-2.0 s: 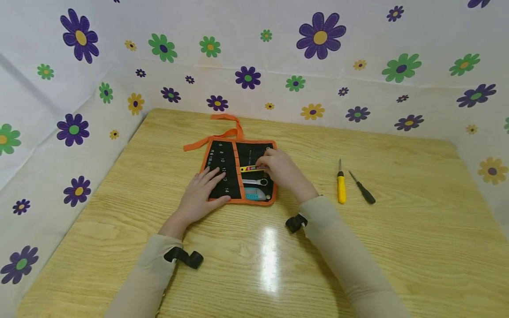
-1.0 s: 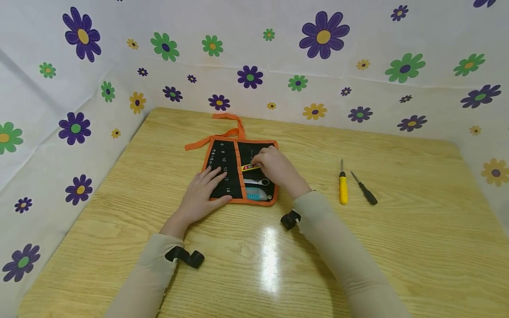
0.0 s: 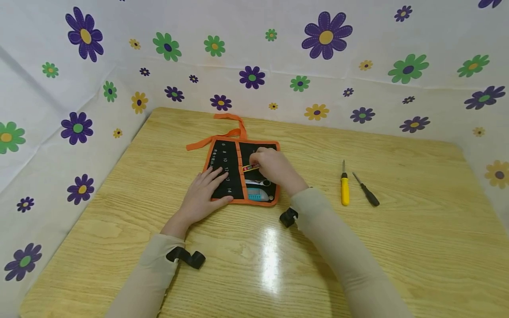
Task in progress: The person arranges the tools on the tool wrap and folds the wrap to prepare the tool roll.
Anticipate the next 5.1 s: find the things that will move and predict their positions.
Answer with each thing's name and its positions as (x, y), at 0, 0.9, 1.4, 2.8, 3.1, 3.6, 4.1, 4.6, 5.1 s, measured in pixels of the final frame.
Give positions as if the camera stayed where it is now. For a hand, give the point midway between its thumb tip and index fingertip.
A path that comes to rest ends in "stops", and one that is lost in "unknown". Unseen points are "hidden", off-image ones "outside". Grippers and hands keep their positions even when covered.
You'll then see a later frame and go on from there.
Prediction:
right hand: (257, 166) (270, 171) (271, 175) (260, 176) (272, 177) (307, 171) (340, 166) (340, 174) (337, 178)

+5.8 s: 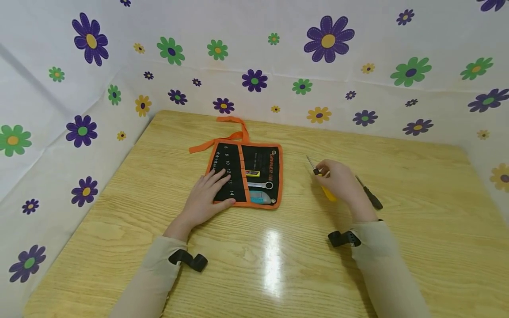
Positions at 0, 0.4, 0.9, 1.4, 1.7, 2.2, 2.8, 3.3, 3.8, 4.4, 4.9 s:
yellow-handled screwdriver: (324, 183) (302, 172) (283, 170) (270, 165) (266, 163) (260, 164) (254, 163) (256, 164) (259, 164) (259, 163) (258, 160)
right hand: (315, 172) (298, 171) (278, 170) (266, 166) (262, 165) (254, 165) (249, 165) (263, 162) (277, 163) (272, 163) (271, 158)

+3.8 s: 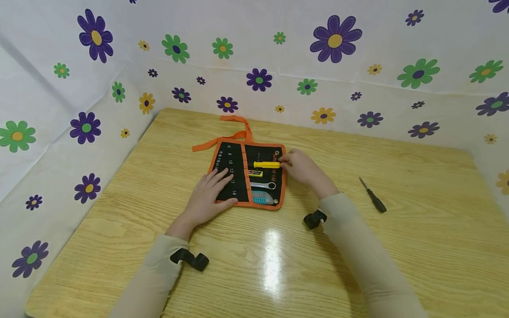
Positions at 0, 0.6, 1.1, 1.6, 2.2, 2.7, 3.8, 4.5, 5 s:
yellow-handled screwdriver: (263, 164) (262, 163) (262, 160) (259, 162) (256, 163) stops
right hand: (280, 163) (275, 163) (275, 159) (272, 161) (267, 162) (264, 164) (257, 164) (258, 165) (297, 177)

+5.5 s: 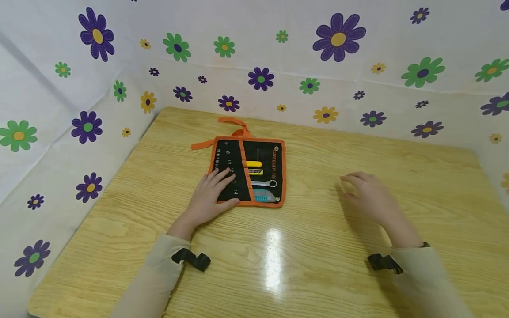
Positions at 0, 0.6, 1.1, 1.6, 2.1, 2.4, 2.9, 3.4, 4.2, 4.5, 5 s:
black-handled screwdriver: (376, 197) (377, 197) (374, 195) (355, 187) (332, 183) (316, 177) (286, 163) (271, 158) (262, 156) (259, 155) (256, 155)
right hand: (341, 185) (373, 196) (372, 198) (354, 189) (332, 185) (315, 179) (288, 165) (274, 159) (263, 156) (259, 155) (256, 154)

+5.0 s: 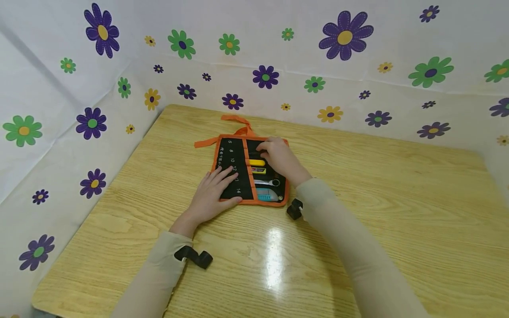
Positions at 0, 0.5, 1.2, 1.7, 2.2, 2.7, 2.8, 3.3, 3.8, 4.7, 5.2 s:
right hand: (260, 153) (257, 153) (252, 153) (252, 154) (252, 174) (254, 196) (254, 197) (256, 194) (257, 178) (259, 180) (264, 180)

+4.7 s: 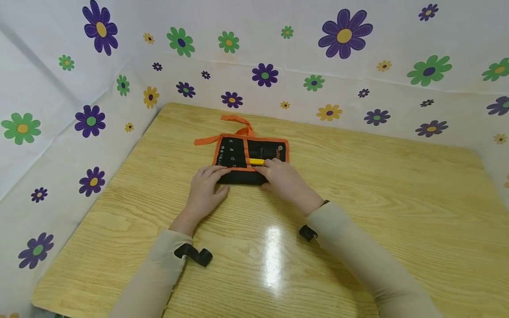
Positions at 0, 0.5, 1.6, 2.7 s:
left hand: (233, 177) (234, 178) (238, 155) (243, 160)
right hand: (259, 178) (264, 178) (265, 159) (269, 162)

